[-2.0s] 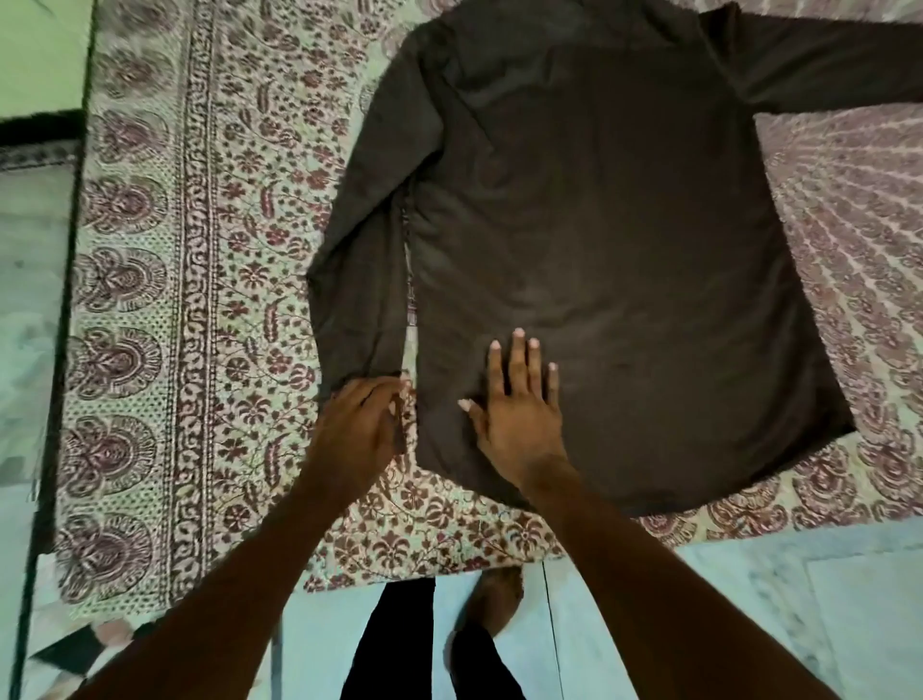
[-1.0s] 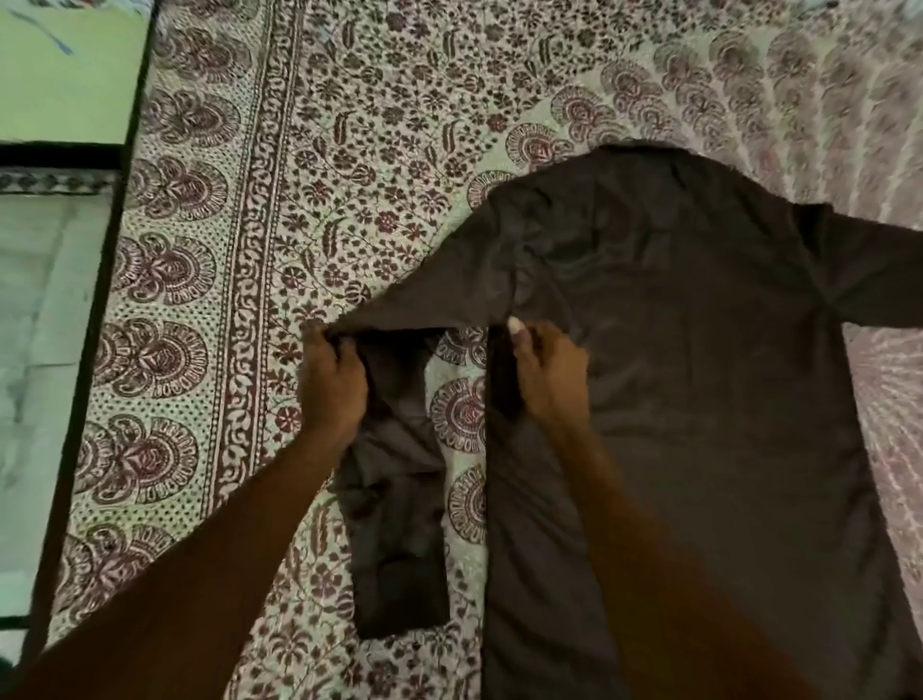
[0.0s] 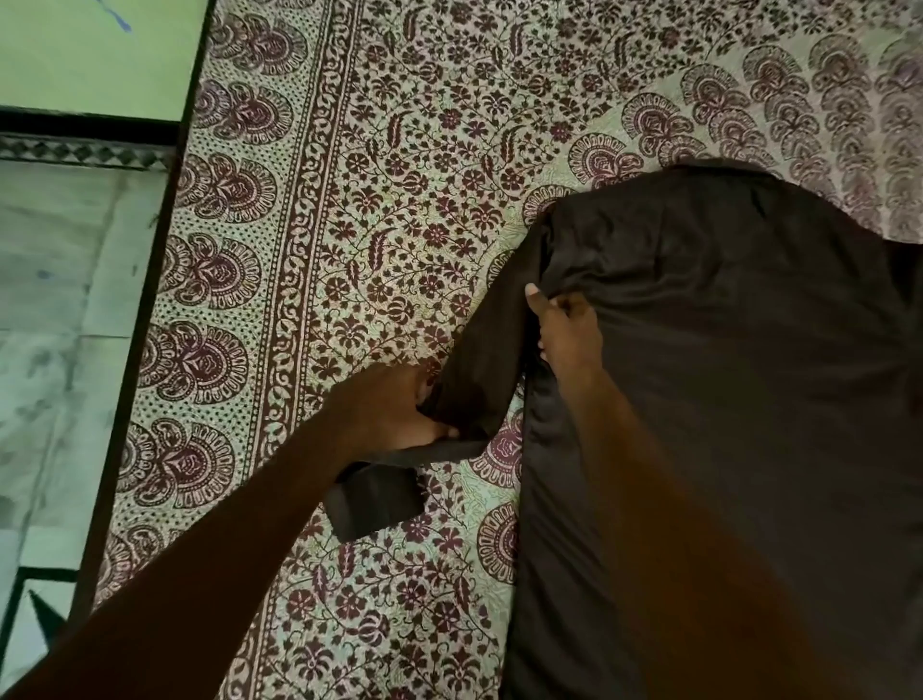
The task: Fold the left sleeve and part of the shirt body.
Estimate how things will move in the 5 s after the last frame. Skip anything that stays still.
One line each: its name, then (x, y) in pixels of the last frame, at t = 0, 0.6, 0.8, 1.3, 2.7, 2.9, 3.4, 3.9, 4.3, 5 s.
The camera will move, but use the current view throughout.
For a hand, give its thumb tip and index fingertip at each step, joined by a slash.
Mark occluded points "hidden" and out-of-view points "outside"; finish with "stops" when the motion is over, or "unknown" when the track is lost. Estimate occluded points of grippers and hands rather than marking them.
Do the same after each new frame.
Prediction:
dark brown long-sleeved shirt: (724, 455) (718, 459) (717, 453) (707, 449) (570, 415) (564, 417) (639, 440) (709, 462) (716, 460) (729, 482)
left hand: (454, 430)/(422, 409) (293, 332)/(281, 321) (276, 281)/(260, 271) (268, 258)/(254, 251) (135, 274)/(102, 275) (128, 291)/(118, 260) (237, 309)/(234, 275) (427, 332)/(441, 280) (472, 340)/(481, 297) (530, 475)/(506, 482)
right hand: (529, 284)/(547, 312) (512, 292)/(540, 308) (511, 296)/(543, 303) (426, 287)/(452, 272) (311, 293)/(356, 263) (310, 296)/(353, 267) (369, 291)/(425, 257) (522, 318)/(577, 304) (524, 420)/(577, 389) (509, 575)/(531, 517)

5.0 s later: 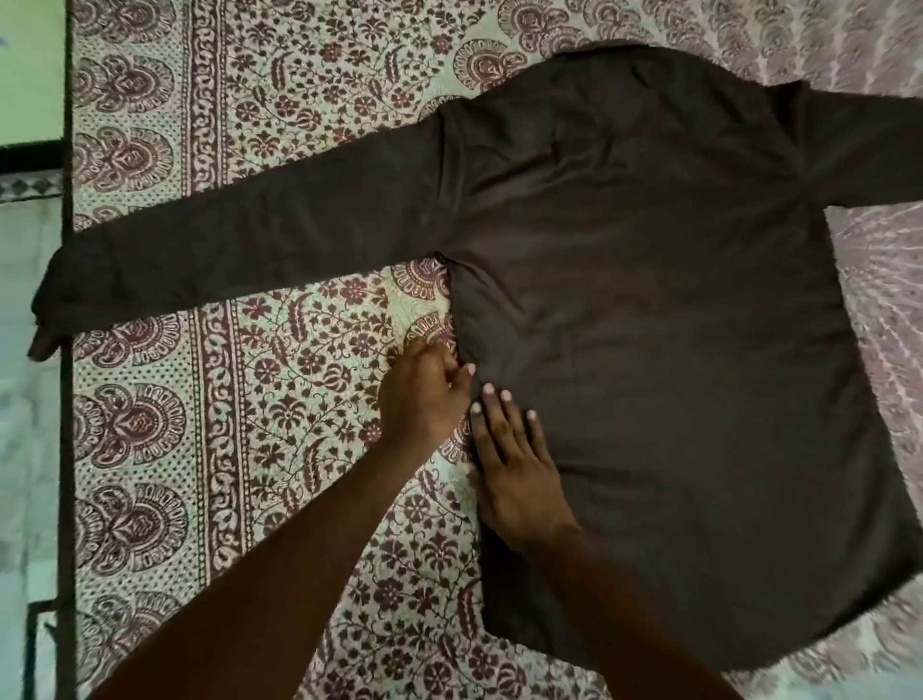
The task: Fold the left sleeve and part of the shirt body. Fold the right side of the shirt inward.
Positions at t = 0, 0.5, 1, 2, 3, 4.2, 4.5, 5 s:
dark brown long-sleeved shirt: (649, 325) (662, 369) (675, 389) (674, 402) (479, 274) (645, 319) stops
left hand: (470, 365)/(452, 378) (494, 495)/(464, 513) (501, 606)/(481, 605) (333, 451)/(339, 456) (131, 235)/(107, 201) (558, 120)/(557, 104) (626, 113)/(633, 86) (656, 86)/(649, 89)
right hand: (469, 459)/(482, 406) (495, 593)/(521, 530) (550, 670)/(576, 605) (460, 483)/(457, 455) (228, 178)/(223, 212) (761, 109)/(783, 77) (887, 94)/outside outside

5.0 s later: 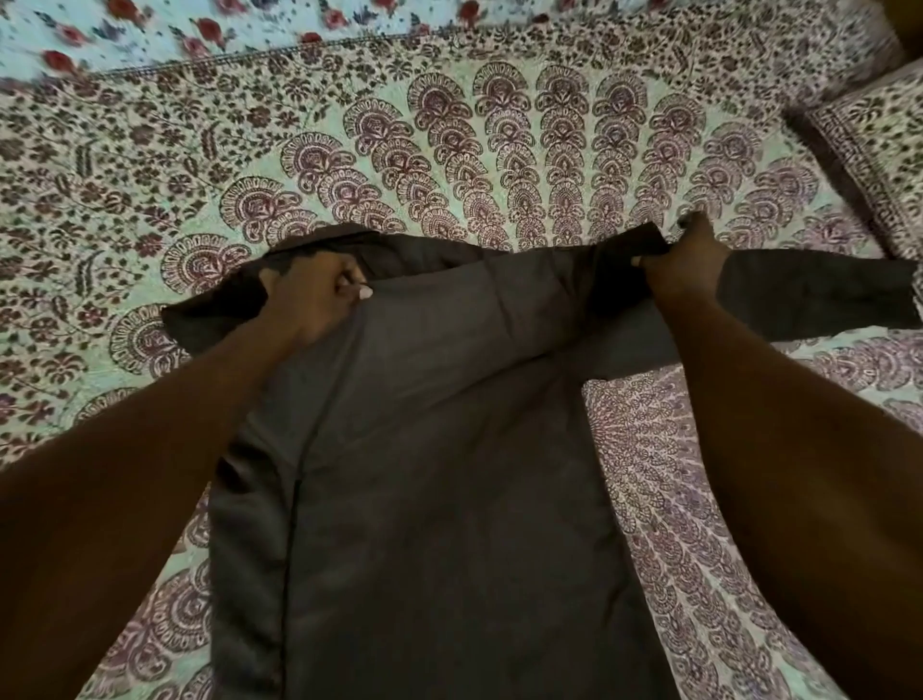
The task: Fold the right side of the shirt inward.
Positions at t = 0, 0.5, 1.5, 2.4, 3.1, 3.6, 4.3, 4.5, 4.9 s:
dark brown long-sleeved shirt: (418, 520) (423, 515) (430, 576) (427, 629) (441, 642) (430, 629) (437, 579) (441, 574) (443, 543)
left hand: (365, 284)/(358, 287) (382, 289)/(384, 292) outside outside outside outside outside/(258, 608) outside/(261, 591) (298, 624)/(271, 535)
right hand: (639, 261)/(679, 232) (556, 328)/(603, 313) (335, 613)/(335, 602) outside outside outside/(354, 675) (298, 548)/(329, 531) (331, 509)/(357, 509) (305, 467)/(349, 443)

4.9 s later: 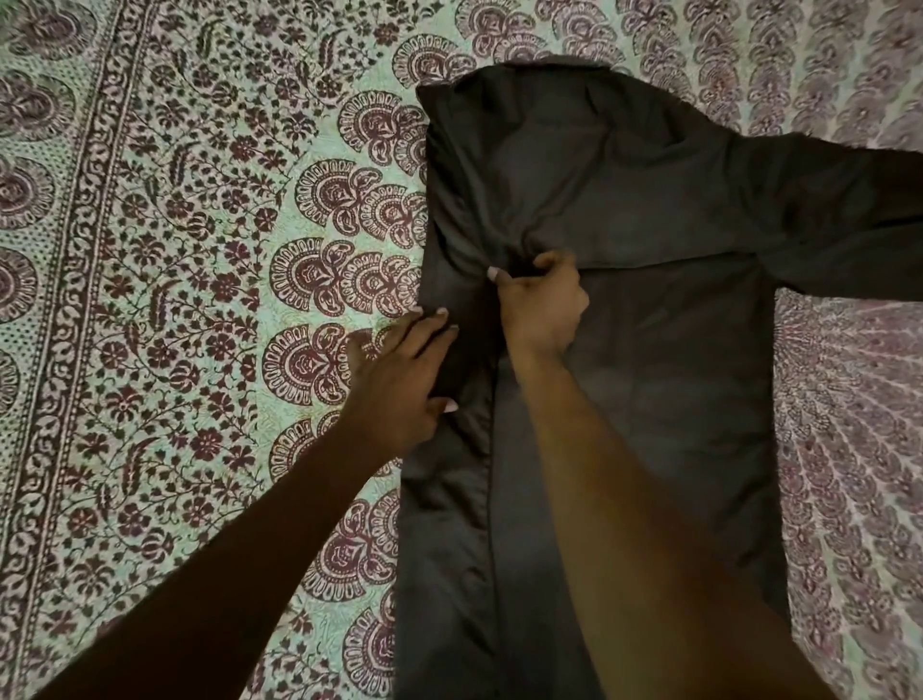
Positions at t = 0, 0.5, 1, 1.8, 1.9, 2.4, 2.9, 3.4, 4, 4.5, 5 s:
dark brown long-sleeved shirt: (598, 382) (597, 379) (588, 376) (583, 354) (589, 356) (603, 358) (584, 378) (589, 389) (590, 421) (590, 439) (588, 446)
left hand: (453, 403)/(450, 320) (462, 367)/(443, 314) (478, 313)/(473, 258) (527, 241)/(541, 186) (527, 226)/(536, 195) (587, 145)/(561, 168) (478, 219)/(472, 152) (457, 295)/(442, 218) (433, 470)/(441, 450) (432, 590)/(428, 514) (423, 611)/(430, 556)
right hand: (497, 268)/(539, 262) (491, 279)/(517, 262) (557, 243)/(574, 238) (735, 185)/(737, 166) (703, 193)/(708, 187) (503, 348)/(511, 335) (589, 390)/(575, 352) (459, 498)/(451, 461) (500, 539)/(514, 532) (496, 589)/(518, 615) (482, 626)/(515, 640)

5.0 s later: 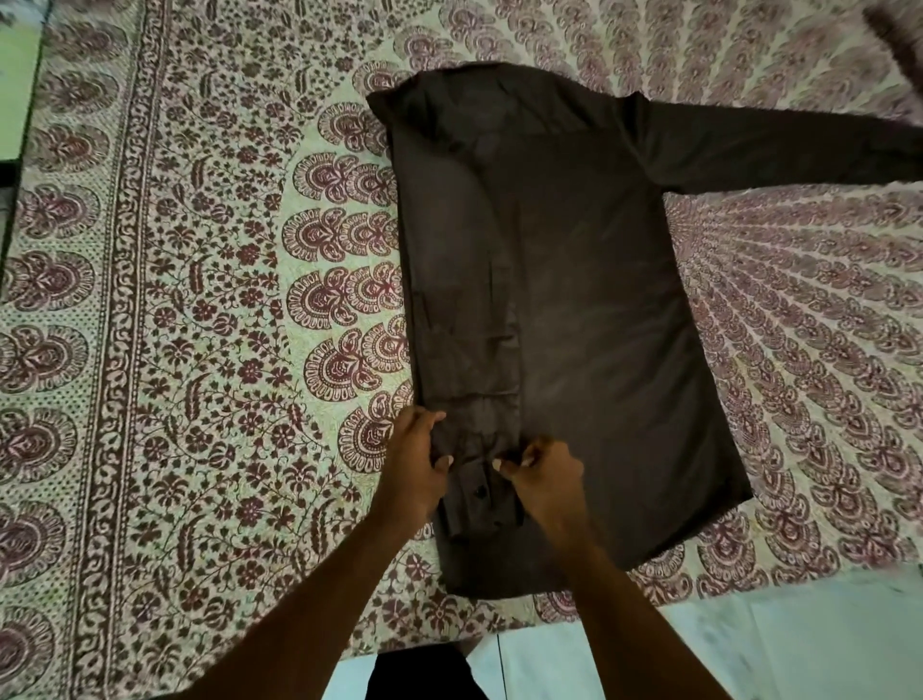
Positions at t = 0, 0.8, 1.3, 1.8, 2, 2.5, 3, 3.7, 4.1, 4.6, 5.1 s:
dark brown long-sleeved shirt: (545, 303) (543, 298) (541, 289) (548, 286) (546, 285) (547, 285) (546, 279) (548, 282) (544, 275) (545, 282) (545, 282)
left hand: (447, 460)/(444, 418) (429, 306)/(418, 262) (408, 138)/(388, 136) (420, 114)/(414, 123) (417, 114)/(401, 104) (422, 130)/(427, 108) (449, 201)/(441, 166) (440, 249)/(439, 216) (441, 360)/(432, 316) (463, 479)/(451, 426) (456, 424)/(453, 379)
right hand: (495, 462)/(522, 467) (483, 282)/(501, 265) (460, 179)/(470, 169) (482, 187)/(493, 182) (480, 186)/(494, 185) (480, 190)/(493, 188) (470, 243)/(487, 214) (465, 325)/(487, 291) (472, 405)/(492, 359) (494, 477)/(503, 424) (493, 442)/(502, 395)

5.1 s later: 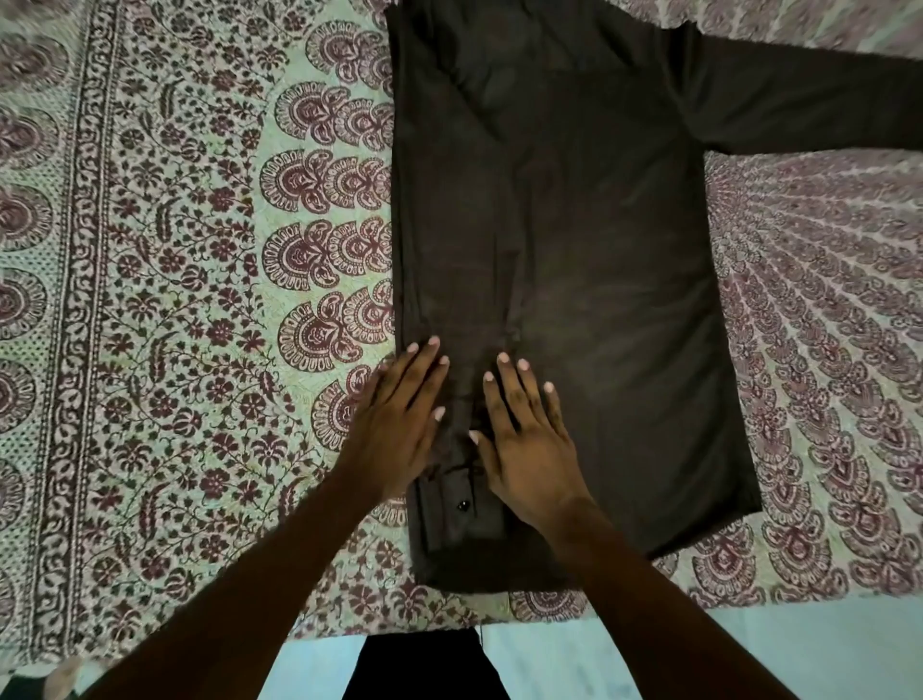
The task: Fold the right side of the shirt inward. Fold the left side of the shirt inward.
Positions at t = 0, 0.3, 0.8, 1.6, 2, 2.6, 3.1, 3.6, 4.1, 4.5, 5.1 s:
dark brown long-sleeved shirt: (555, 253) (555, 253) (555, 253) (556, 247) (556, 246) (555, 241) (549, 225) (561, 221) (553, 239) stops
left hand: (439, 407)/(440, 357) (449, 337)/(436, 248) (437, 281)/(431, 181) (450, 214)/(446, 169) (451, 214)/(446, 167) (444, 202)/(423, 124) (445, 199)/(410, 116) (445, 202)/(407, 112) (442, 202)/(420, 133) (465, 238)/(461, 187) (645, 146)/(640, 111)
right hand: (479, 429)/(494, 377) (483, 308)/(486, 263) (480, 175)/(496, 138) (526, 184)/(517, 181) (515, 150)/(546, 152) (505, 177)/(494, 131) (429, 90)/(406, 61) (418, 65)/(408, 14) (455, 134)/(447, 100) (499, 210)/(493, 174) (713, 140)/(711, 134)

